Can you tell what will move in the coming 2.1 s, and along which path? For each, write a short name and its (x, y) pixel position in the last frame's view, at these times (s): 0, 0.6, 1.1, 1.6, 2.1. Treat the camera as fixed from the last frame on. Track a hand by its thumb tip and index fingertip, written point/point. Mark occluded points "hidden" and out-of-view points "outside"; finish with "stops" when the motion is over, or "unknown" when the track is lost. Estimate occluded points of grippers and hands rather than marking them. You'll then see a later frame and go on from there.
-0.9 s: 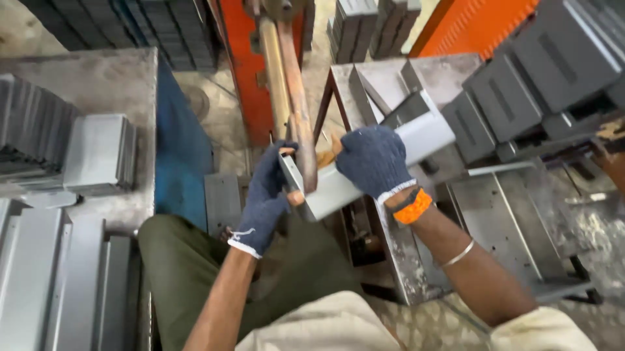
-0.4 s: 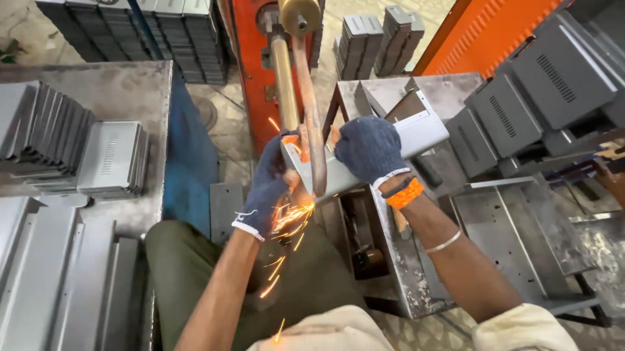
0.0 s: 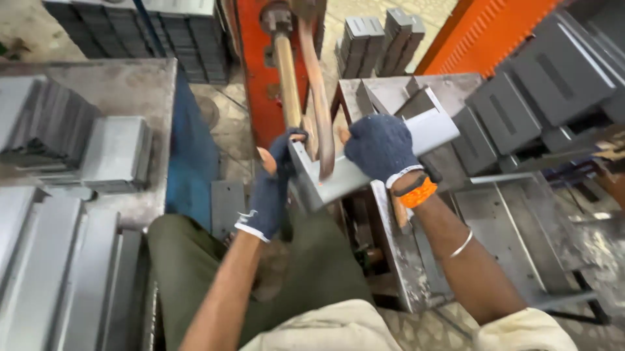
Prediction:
gray sheet-metal enclosure with vent slots: (371, 154) (334, 217) (267, 201) (234, 143) (233, 138)
left hand: (288, 156)/(298, 133) (276, 220)/(272, 227) (292, 178)/(279, 196) (281, 137)/(268, 142) (282, 139)/(271, 137)
right hand: (347, 139)/(356, 142) (370, 192)/(374, 203) (366, 202)/(372, 173) (314, 188)/(327, 143) (315, 186)/(328, 144)

